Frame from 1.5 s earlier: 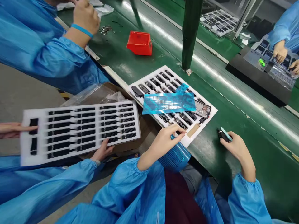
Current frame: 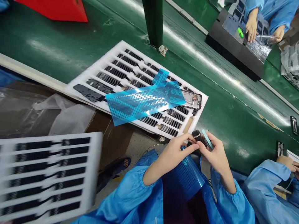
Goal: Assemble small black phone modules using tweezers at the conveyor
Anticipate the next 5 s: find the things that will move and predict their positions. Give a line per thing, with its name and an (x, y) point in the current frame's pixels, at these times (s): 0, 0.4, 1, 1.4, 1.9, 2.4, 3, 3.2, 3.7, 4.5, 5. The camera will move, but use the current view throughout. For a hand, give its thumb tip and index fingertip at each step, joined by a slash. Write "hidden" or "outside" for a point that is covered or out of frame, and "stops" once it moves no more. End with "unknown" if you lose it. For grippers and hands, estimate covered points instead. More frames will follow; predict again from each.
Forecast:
light blue tweezers: (207, 139) (202, 144) (190, 124) (187, 128) (187, 135) (171, 130) (184, 139) (180, 177) (187, 164) (194, 149) (189, 147)
small black phone module: (198, 136) (191, 134) (192, 121) (185, 123) (176, 125) (167, 127) (170, 128) (171, 154) (171, 146) (173, 154) (175, 143)
blue dotted film sheet: (186, 174) (180, 172) (163, 155) (162, 156) (157, 159) (155, 168) (152, 181) (139, 188) (142, 196) (134, 205) (149, 191)
left hand: (199, 145)/(198, 146) (193, 137)/(193, 137) (165, 128)/(168, 126) (165, 129)/(169, 129) (163, 134)/(167, 134) (158, 139)/(165, 135) (124, 141)/(134, 135) (7, 140)/(60, 142) (163, 148)/(166, 143) (168, 170)/(177, 157) (170, 146)/(175, 140)
right hand: (198, 141)/(198, 142) (195, 144)/(194, 139) (190, 126)/(190, 126) (186, 127)/(189, 125) (186, 132)/(181, 129) (174, 134)/(176, 131) (177, 135)/(176, 132) (180, 155)/(171, 153) (182, 147)/(177, 138) (182, 150)/(179, 149) (176, 147)/(173, 140)

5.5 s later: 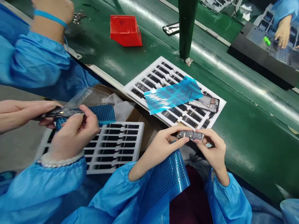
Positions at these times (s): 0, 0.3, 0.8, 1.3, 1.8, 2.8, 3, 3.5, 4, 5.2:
light blue tweezers: (209, 145) (199, 130) (191, 132) (189, 134) (191, 134) (209, 147) (220, 153) (221, 160) (229, 140) (227, 160)
small black phone module: (191, 135) (180, 131) (173, 136) (168, 138) (170, 140) (188, 143) (199, 145) (215, 150) (220, 135) (223, 135)
blue dotted film sheet: (169, 177) (161, 176) (154, 178) (151, 184) (151, 186) (163, 183) (176, 179) (191, 182) (186, 170) (203, 159)
left hand: (190, 139)/(193, 132) (181, 135)/(183, 128) (172, 138)/(176, 132) (168, 141)/(173, 134) (170, 145)/(174, 136) (188, 145)/(191, 139) (196, 147)/(200, 142) (217, 154)/(222, 144) (205, 140)/(207, 131) (209, 149)/(211, 150)
right hand: (196, 140)/(195, 132) (188, 132)/(185, 129) (179, 132)/(181, 134) (176, 137)/(177, 136) (177, 137)/(179, 138) (190, 147)/(192, 140) (200, 149)/(201, 140) (219, 156)/(216, 146) (224, 139)/(225, 135) (210, 155)/(211, 150)

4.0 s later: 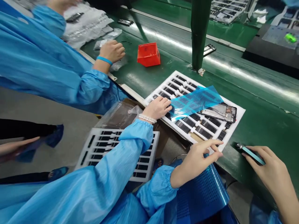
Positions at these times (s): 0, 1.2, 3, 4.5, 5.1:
light blue tweezers: (253, 155) (252, 182) (279, 179) (283, 201) (284, 192)
blue dotted film sheet: (202, 190) (220, 178) (222, 166) (230, 169) (228, 172)
left hand: (222, 154)/(224, 143) (227, 165)/(231, 167) (227, 158)/(222, 156) (232, 164)/(232, 167) (224, 162)/(230, 162)
right hand: (246, 153)/(246, 148) (229, 173)/(230, 166) (282, 171)/(266, 168) (244, 181)/(257, 175) (255, 177)/(264, 176)

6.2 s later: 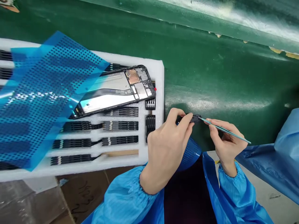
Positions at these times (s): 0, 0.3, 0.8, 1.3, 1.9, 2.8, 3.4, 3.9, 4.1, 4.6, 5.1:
light blue tweezers: (226, 131) (225, 131) (254, 142) (209, 113) (233, 118) (227, 145) (233, 131) (224, 130) (223, 131) (226, 133) (227, 134)
small black phone module: (192, 118) (193, 119) (193, 118) (193, 122) (199, 104) stops
blue dotted film sheet: (189, 154) (189, 155) (188, 158) (187, 162) (181, 157) (186, 159) (193, 150) (188, 147) (189, 147) (190, 149) (193, 155)
left hand: (188, 121)/(190, 116) (188, 120)/(190, 115) (185, 124)/(187, 112) (176, 127)/(184, 123) (172, 129)/(176, 131) (191, 152)/(194, 148) (193, 139)/(193, 136) (188, 141)/(193, 138) (188, 144)/(195, 140) (193, 146)/(197, 139) (189, 144)/(195, 140)
right hand: (210, 126)/(210, 123) (210, 126)/(209, 124) (231, 127)/(224, 125) (198, 119)/(198, 122) (205, 122)/(203, 113) (202, 154)/(197, 146) (224, 134)/(209, 134) (224, 128)/(209, 129) (211, 134)/(208, 128) (211, 136)/(211, 129) (215, 135)/(211, 130)

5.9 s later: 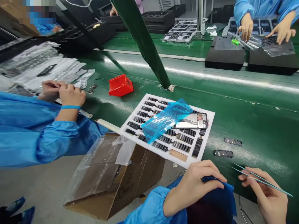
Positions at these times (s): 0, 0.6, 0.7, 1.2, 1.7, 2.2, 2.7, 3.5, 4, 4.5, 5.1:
light blue tweezers: (262, 180) (285, 178) (271, 155) (203, 126) hidden hidden hidden (291, 143) (261, 171) (254, 118) (275, 134)
blue dotted film sheet: (217, 199) (208, 196) (204, 193) (200, 187) (196, 184) (195, 185) (194, 179) (203, 202) (202, 206) outside hidden
open phone frame: (192, 121) (192, 121) (192, 121) (192, 125) (209, 126) (252, 119) (240, 124) (233, 123) stops
left hand: (226, 187)/(227, 184) (205, 171)/(207, 168) (200, 166)/(202, 164) (193, 163)/(195, 160) (191, 162)/(193, 161) (190, 164)/(192, 163) (193, 165)/(194, 163) (210, 167)/(212, 170) (220, 172)/(223, 178) unknown
right hand: (247, 179)/(246, 171) (268, 170)/(255, 167) (243, 149)/(233, 143) (201, 132)/(200, 118) (223, 135)/(218, 113) (262, 128)/(259, 111) (248, 128)/(240, 116) (266, 147)/(252, 138) (261, 167)/(246, 173) (257, 108)/(257, 108) (270, 129)/(259, 129)

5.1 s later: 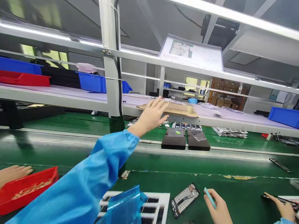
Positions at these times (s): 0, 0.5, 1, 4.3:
light blue tweezers: (210, 198) (220, 181) hidden hidden
tan backing sheet: (173, 109) (187, 114) (185, 115) hidden
left hand: (166, 117)/(167, 111) (186, 124)/(185, 110) (198, 131)/(198, 125) unknown
right hand: (205, 194)/(204, 198) (211, 176)/(208, 173) (205, 130)/(201, 134) unknown

